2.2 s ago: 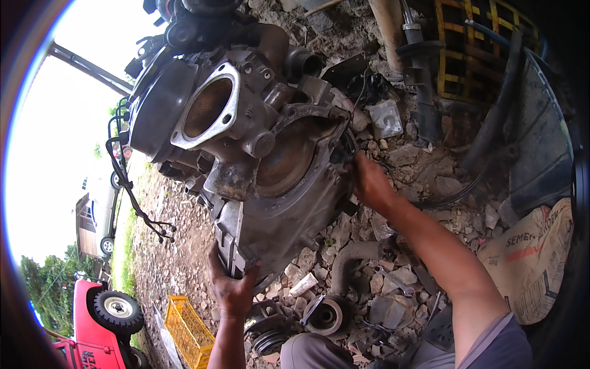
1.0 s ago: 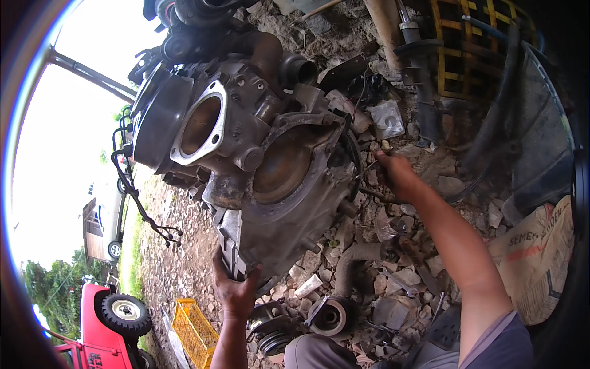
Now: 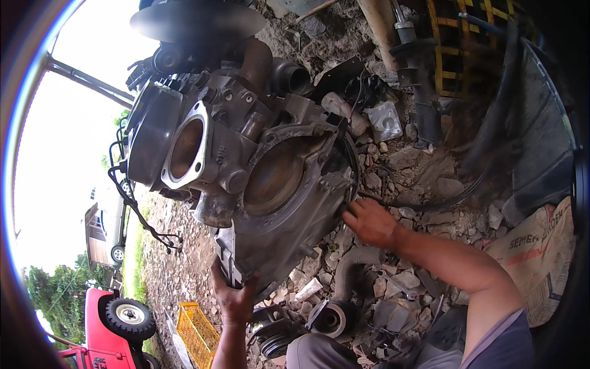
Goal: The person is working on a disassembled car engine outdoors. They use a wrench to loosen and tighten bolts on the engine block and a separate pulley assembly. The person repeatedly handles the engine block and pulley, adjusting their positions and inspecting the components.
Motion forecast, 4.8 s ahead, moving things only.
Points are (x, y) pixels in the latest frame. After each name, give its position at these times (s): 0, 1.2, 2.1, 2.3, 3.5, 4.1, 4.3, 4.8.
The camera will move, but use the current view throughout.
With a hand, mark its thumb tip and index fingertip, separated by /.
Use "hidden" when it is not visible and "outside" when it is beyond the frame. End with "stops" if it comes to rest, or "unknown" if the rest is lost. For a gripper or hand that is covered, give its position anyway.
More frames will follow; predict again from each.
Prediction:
steel combination wrench: (348, 198) (361, 173) (344, 208) (370, 176) (345, 205) (364, 210) (374, 169) (364, 174)
right hand: (352, 219)/(347, 211) (368, 156)/(367, 161) (353, 228)/(343, 218) (382, 162)/(378, 169) (353, 230)/(344, 223) (374, 216)/(365, 205) (387, 159)/(383, 162) (374, 158)/(373, 164)

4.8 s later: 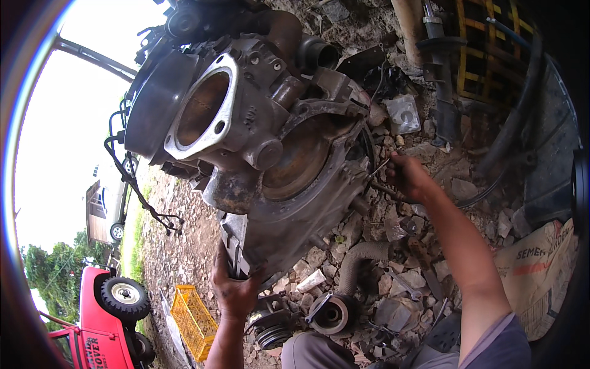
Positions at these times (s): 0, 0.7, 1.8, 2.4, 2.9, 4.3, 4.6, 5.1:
steel combination wrench: (380, 167) (361, 195) hidden (388, 163) (386, 142) (375, 148) (386, 123) (374, 123)
left hand: (263, 265)/(227, 239) (265, 264)/(228, 237) (273, 261)/(225, 213) (267, 265)/(226, 214) (267, 265)/(226, 215) stops
right hand: (391, 152)/(389, 158) (371, 225)/(356, 215) (414, 167)/(410, 172) (399, 146)/(400, 156) (386, 142)/(388, 149) (393, 127)/(392, 134) (404, 108)/(403, 114) (385, 103)/(386, 114)

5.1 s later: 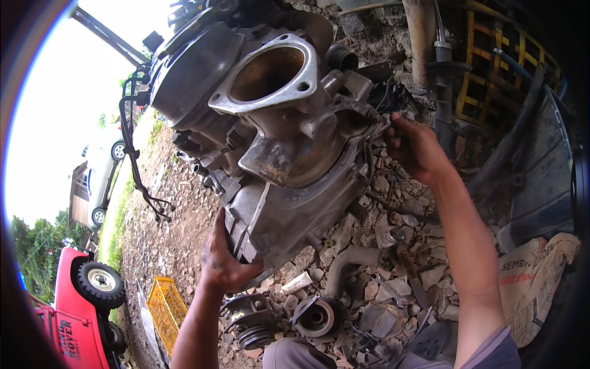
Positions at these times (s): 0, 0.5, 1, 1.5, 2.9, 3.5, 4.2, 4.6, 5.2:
steel combination wrench: (383, 130) (382, 123) (356, 179) (348, 197) (393, 105) (448, 99) hidden hidden hidden
left hand: (258, 258)/(222, 205) (259, 258)/(229, 207) (258, 257)/(223, 205) (259, 254)/(221, 204) (272, 262)/(229, 201) (272, 260)/(234, 203) (275, 253)/(239, 197) stops
right hand: (395, 113)/(395, 123) (396, 104)/(394, 111) (360, 187)/(354, 166) (356, 217)/(343, 206) (387, 108)/(382, 108) (434, 90)/(434, 107) (419, 55)/(417, 59) (434, 46)/(431, 48) (426, 50)/(424, 55)

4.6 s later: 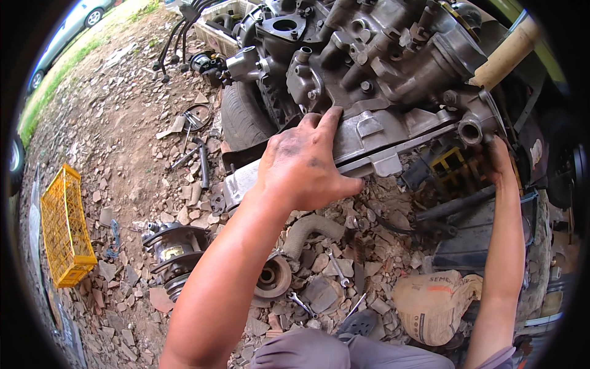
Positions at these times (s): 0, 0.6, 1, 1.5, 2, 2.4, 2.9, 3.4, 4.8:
steel combination wrench: hidden hidden hidden hidden (433, 154) (456, 148) (485, 140) hidden (415, 154)
left hand: (349, 180)/(328, 108) (351, 180)/(329, 109) (348, 183)/(328, 109) (345, 186)/(326, 106) (344, 186)/(325, 108) (341, 186)/(318, 109) (340, 186)/(320, 109) (334, 185)/(312, 108) (334, 181)/(300, 105)
right hand: (480, 131)/(477, 130) (470, 127)/(466, 127) (468, 133)/(463, 129) (472, 133)/(472, 125) (425, 175)/(421, 160) (435, 165)/(436, 153) (476, 144)/(480, 137) (410, 180)/(415, 171) (405, 182)/(405, 172)

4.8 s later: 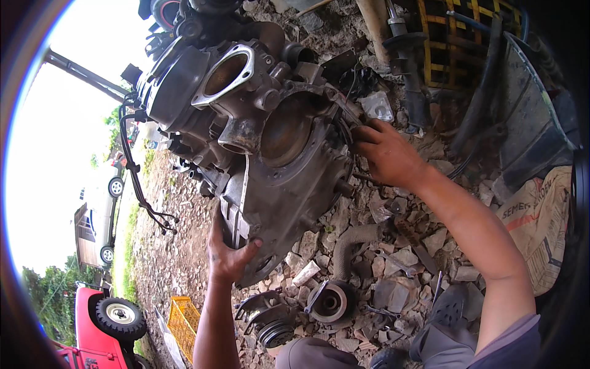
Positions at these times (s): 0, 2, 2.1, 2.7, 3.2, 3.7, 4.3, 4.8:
steel combination wrench: (352, 125) hidden (393, 97) (371, 120) (343, 136) (319, 139) (315, 144) (322, 146)
left hand: (260, 242)/(224, 201) (260, 241)/(227, 204) (256, 241)/(223, 202) (261, 242)/(225, 201) (260, 243)/(223, 203) (252, 243)/(217, 207) (244, 240)/(209, 212) (250, 239)/(213, 212)
right hand: (369, 158)/(357, 151) (386, 113)/(375, 101) (400, 107)/(381, 82) (370, 109)/(355, 114) (346, 154)/(332, 146) (313, 148)/(301, 149) (308, 143)/(299, 150) (320, 162)/(323, 153)

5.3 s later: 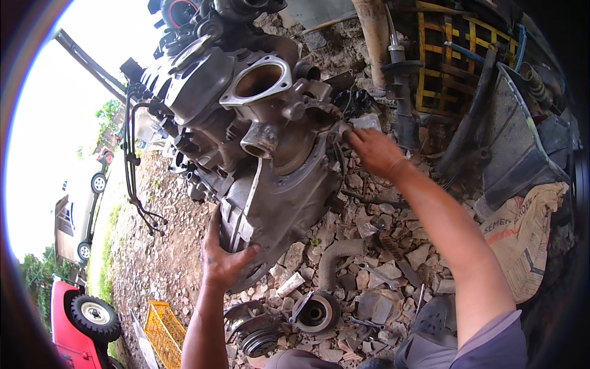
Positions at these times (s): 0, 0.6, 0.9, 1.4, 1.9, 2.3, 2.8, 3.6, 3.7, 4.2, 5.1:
steel combination wrench: (346, 135) (354, 162) (328, 168) (310, 170) (313, 155) (328, 156) (353, 109) (360, 219) (366, 255) (367, 281) (276, 261)
left hand: (258, 247)/(221, 205) (257, 250)/(220, 208) (257, 248)/(220, 207) (259, 248)/(221, 207) (258, 249)/(220, 206) (253, 249)/(216, 209) (261, 248)/(221, 205) (265, 249)/(220, 204) (266, 249)/(221, 201) (217, 282)/(199, 253) (249, 285)/(223, 265)
right hand: (361, 147)/(348, 134) (357, 168)/(350, 175) (333, 156)/(326, 160) (318, 149)/(310, 148) (320, 142)/(317, 145) (322, 159)/(318, 169) (371, 121)/(361, 118) (366, 228)/(367, 222) (372, 257)/(370, 252) (376, 279)/(373, 278) (287, 267)/(284, 260)

